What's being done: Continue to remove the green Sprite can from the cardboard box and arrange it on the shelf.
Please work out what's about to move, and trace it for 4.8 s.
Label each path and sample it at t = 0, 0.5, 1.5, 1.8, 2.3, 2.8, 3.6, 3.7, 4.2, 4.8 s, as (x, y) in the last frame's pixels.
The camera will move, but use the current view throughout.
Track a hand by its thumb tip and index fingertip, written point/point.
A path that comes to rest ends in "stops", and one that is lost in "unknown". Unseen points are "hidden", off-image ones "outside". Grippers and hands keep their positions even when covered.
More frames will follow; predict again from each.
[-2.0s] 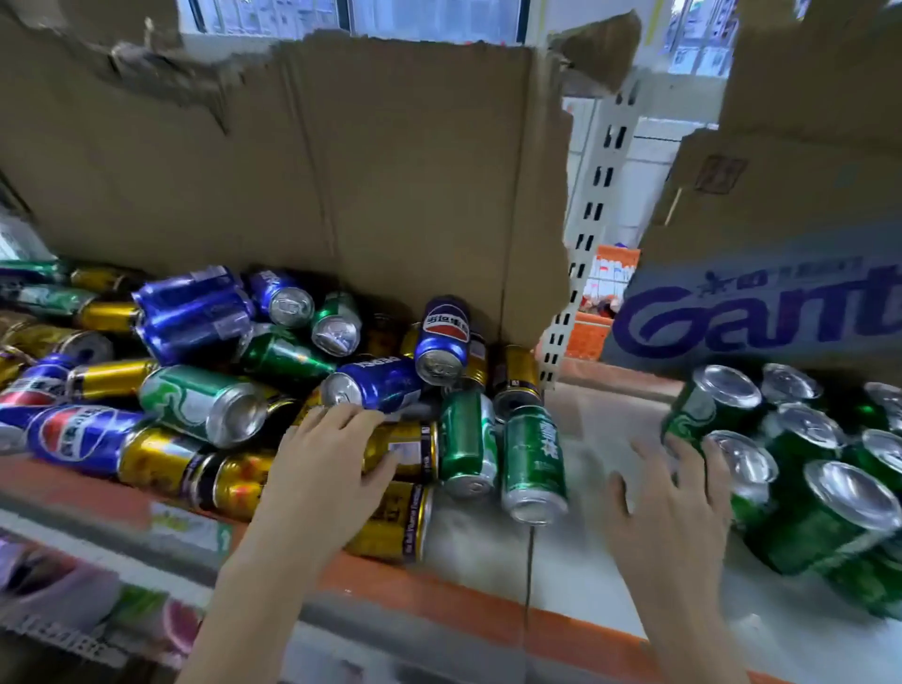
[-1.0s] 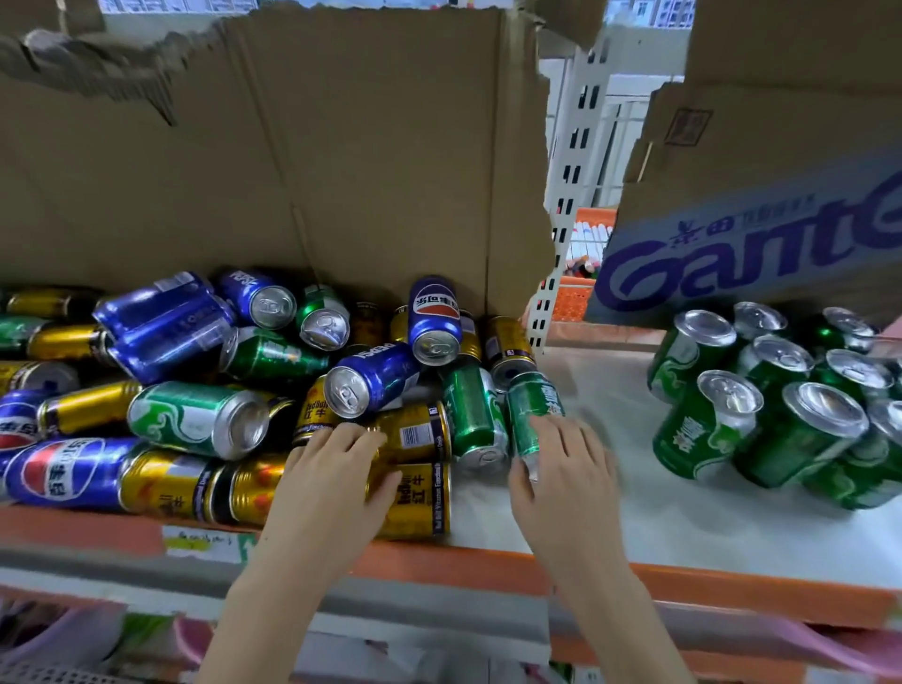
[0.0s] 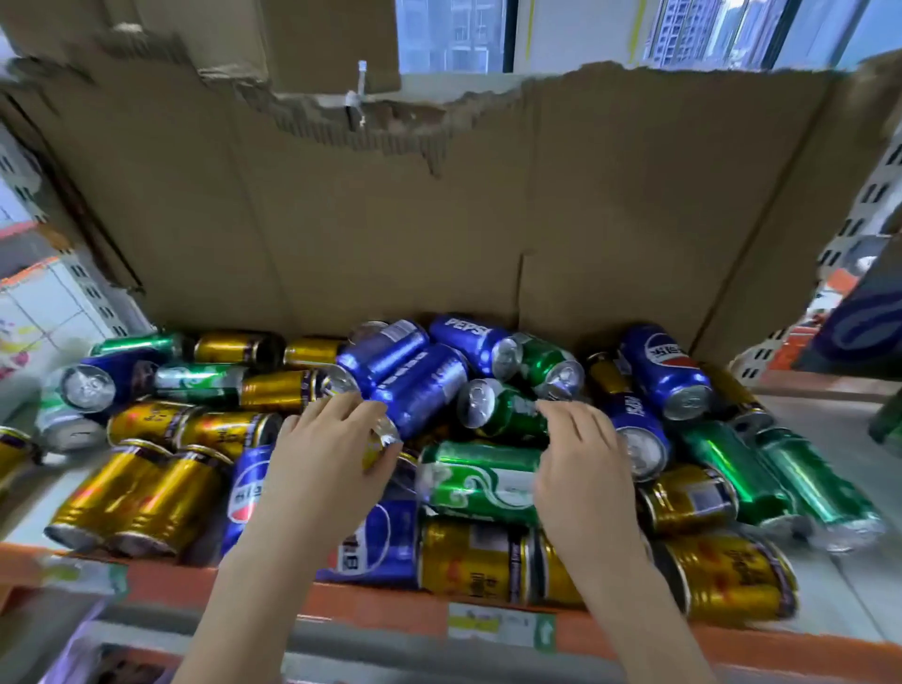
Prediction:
blue Pepsi can: (664, 371) (664, 371) (621, 326) (553, 355) (504, 366) (526, 364) outside outside outside outside
blue Pepsi can: (375, 354) (375, 354) (375, 354) (375, 354) (391, 342) (377, 327) outside outside outside outside
left hand: (389, 461)/(373, 429) (450, 387)/(435, 372) (523, 390)/(515, 351) (400, 381)/(386, 351) (411, 344)/(375, 324) (399, 338)/(360, 318) outside outside outside outside
right hand: (551, 462)/(545, 411) (587, 401)/(606, 359) (602, 346)/(631, 289) (529, 382)/(557, 319) (478, 392)/(504, 321) (493, 389)/(528, 322) outside outside outside outside

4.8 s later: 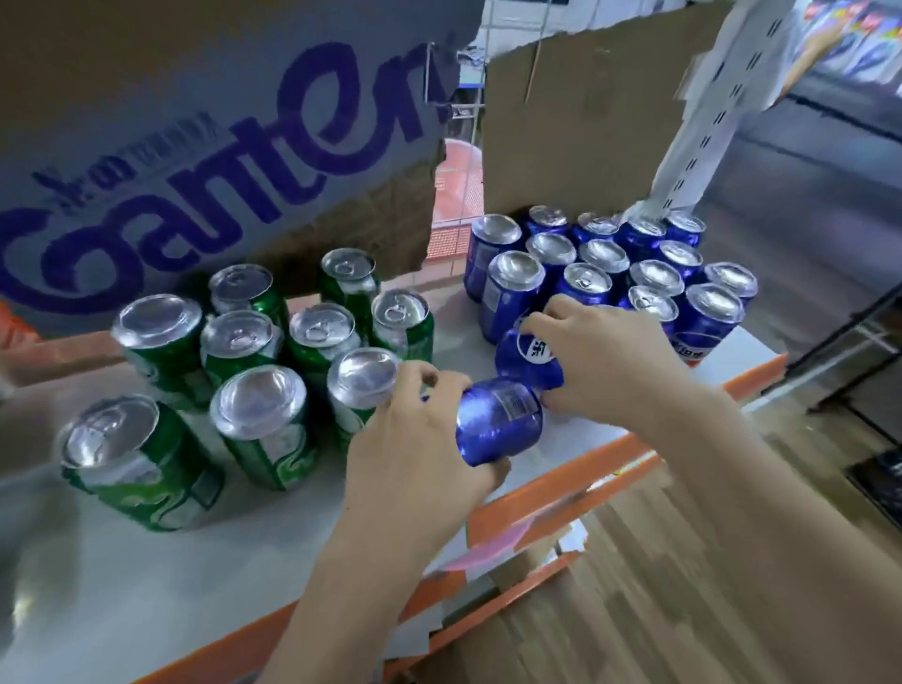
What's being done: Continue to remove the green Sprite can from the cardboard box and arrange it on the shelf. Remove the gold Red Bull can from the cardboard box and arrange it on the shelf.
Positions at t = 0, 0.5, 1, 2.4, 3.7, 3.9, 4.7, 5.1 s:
blue Pepsi can: (530, 358) (512, 363) (521, 364) (531, 342) stops
blue Pepsi can: (493, 420) (499, 427) (510, 408) (495, 265) hidden hidden hidden hidden
left hand: (518, 451)/(482, 375) (512, 501)/(480, 425) (530, 460)/(487, 378) (488, 277)/(469, 236) unknown
right hand: (537, 379)/(525, 319) (522, 356)/(503, 333) (519, 359)/(488, 309) (557, 308)/(566, 286) outside outside outside outside

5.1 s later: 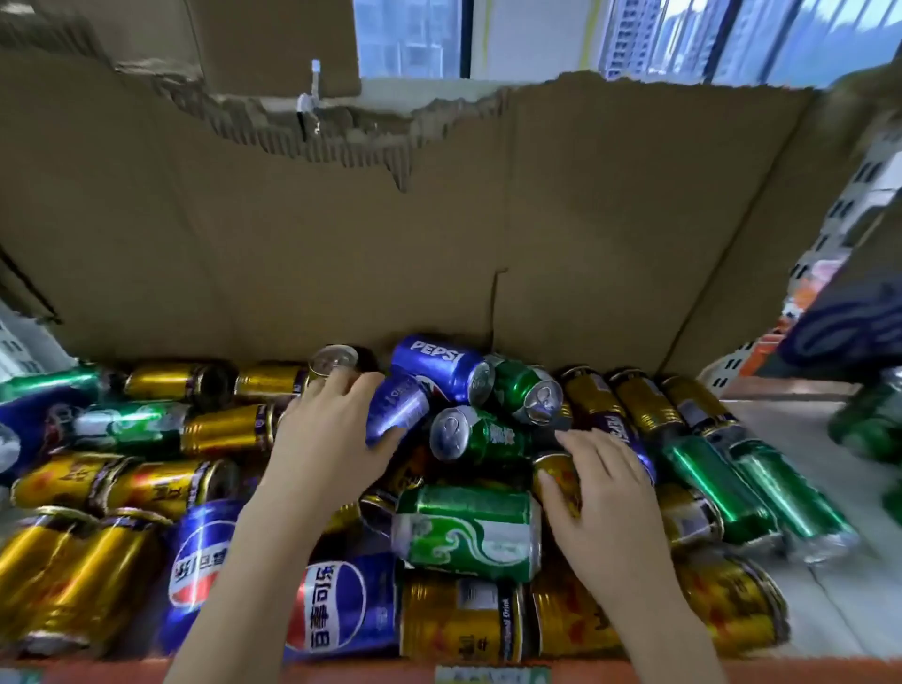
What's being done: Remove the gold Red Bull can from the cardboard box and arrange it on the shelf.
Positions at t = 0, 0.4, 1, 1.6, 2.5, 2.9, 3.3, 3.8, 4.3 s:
blue Pepsi can: (395, 406) (393, 418) (359, 418) (603, 437) outside outside outside outside outside
blue Pepsi can: (622, 441) (606, 449) (609, 447) (827, 514) outside outside outside outside outside
left hand: (391, 444)/(371, 388) (407, 452)/(369, 366) (362, 463)/(347, 376) (607, 494)/(585, 380) outside outside outside outside outside
right hand: (546, 470)/(552, 440) (568, 484)/(587, 449) (559, 464)/(614, 418) (776, 549)/(884, 499) outside outside outside outside outside

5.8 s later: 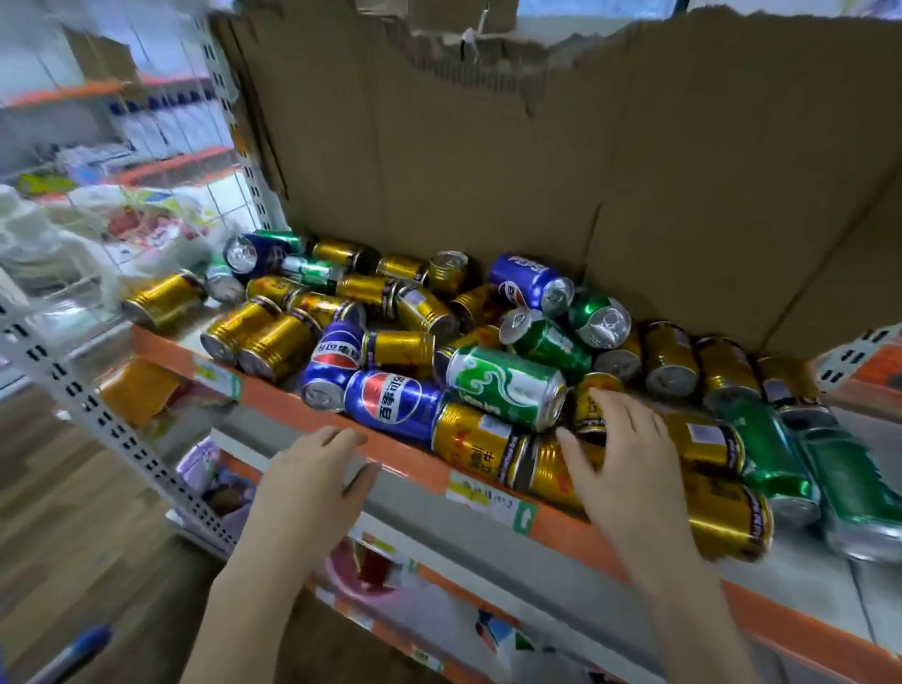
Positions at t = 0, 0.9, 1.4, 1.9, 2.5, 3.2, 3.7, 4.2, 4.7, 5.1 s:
green Sprite can: (506, 386) (510, 361) (746, 453) (707, 484) (710, 484) outside outside outside outside outside
green Sprite can: (599, 319) (599, 319) (599, 318) (599, 318) (618, 302) outside outside outside outside outside
left hand: (377, 454)/(371, 420) (416, 324)/(418, 300) (593, 348)/(656, 311) (572, 338)/(629, 332) (585, 299)/(653, 281) outside outside outside outside outside/(887, 441)
right hand: (560, 431)/(588, 392) (478, 376)/(522, 311) (685, 472)/(799, 434) (649, 497)/(756, 464) (640, 486)/(756, 467) outside outside outside outside outside

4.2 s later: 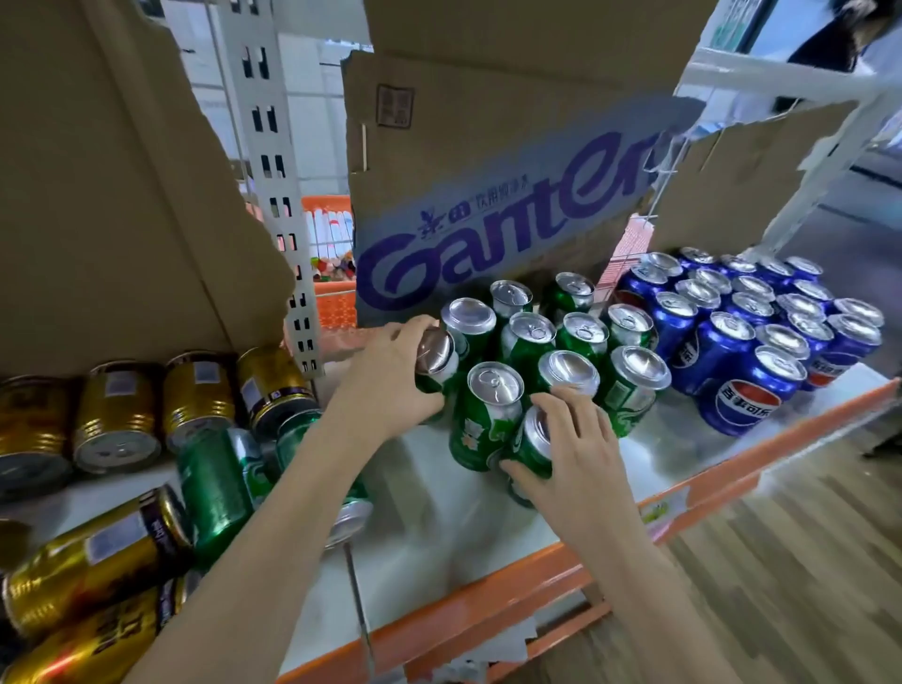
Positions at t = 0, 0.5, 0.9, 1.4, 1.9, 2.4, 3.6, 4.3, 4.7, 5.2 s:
green Sprite can: (317, 472) (317, 472) (317, 472) (317, 472) (352, 475) (410, 457) (416, 419) stops
green Sprite can: (225, 487) (225, 487) (225, 487) (225, 487) (226, 480) (235, 460) (373, 345) stops
left hand: (441, 395)/(434, 311) (439, 393)/(434, 297) (337, 489)/(299, 429) (141, 637)/(74, 603) (272, 544)/(240, 451) (305, 498)/(257, 429) (370, 343)/(349, 307) outside outside outside
right hand: (505, 470)/(535, 407) (507, 463)/(533, 404) (457, 453)/(468, 401) (291, 601)/(290, 480) (348, 549)/(332, 466) (410, 505)/(399, 426) (410, 427)/(422, 368) (269, 556)/(274, 499) outside outside

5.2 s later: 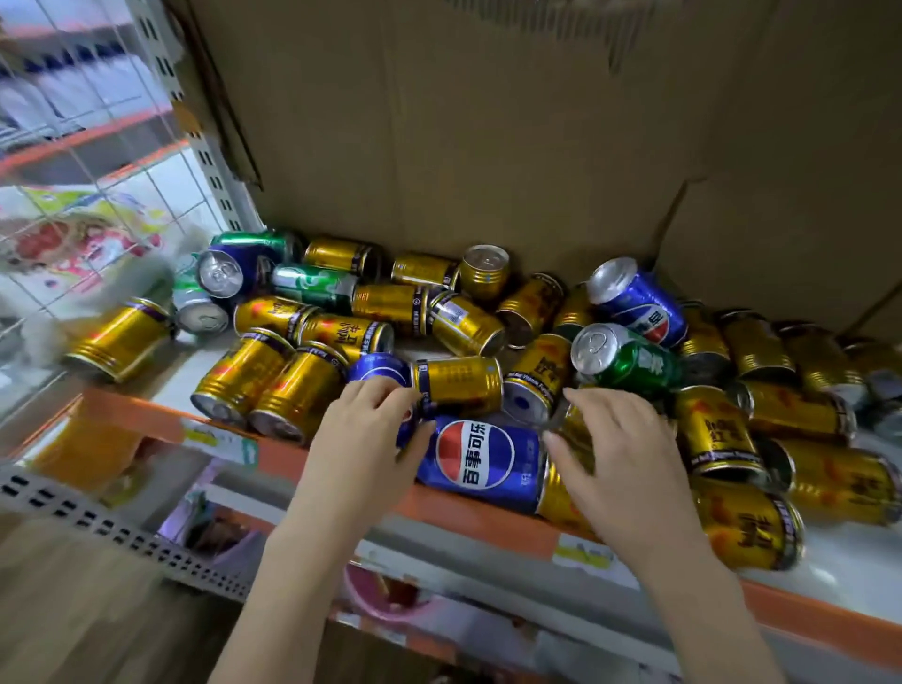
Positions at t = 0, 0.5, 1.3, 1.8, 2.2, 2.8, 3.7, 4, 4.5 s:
blue Pepsi can: (482, 458) (451, 449) (508, 404) (543, 387) (857, 445) outside outside outside outside
blue Pepsi can: (381, 381) (381, 381) (378, 399) (382, 350) (756, 380) outside outside outside outside
left hand: (421, 430)/(411, 404) (324, 465)/(312, 439) (421, 445)/(389, 368) (427, 407)/(386, 327) (769, 469)/(769, 344) outside outside outside outside
right hand: (552, 435)/(566, 398) (439, 520)/(460, 413) (500, 448)/(514, 359) (512, 427)/(552, 339) (778, 463)/outside outside outside outside outside

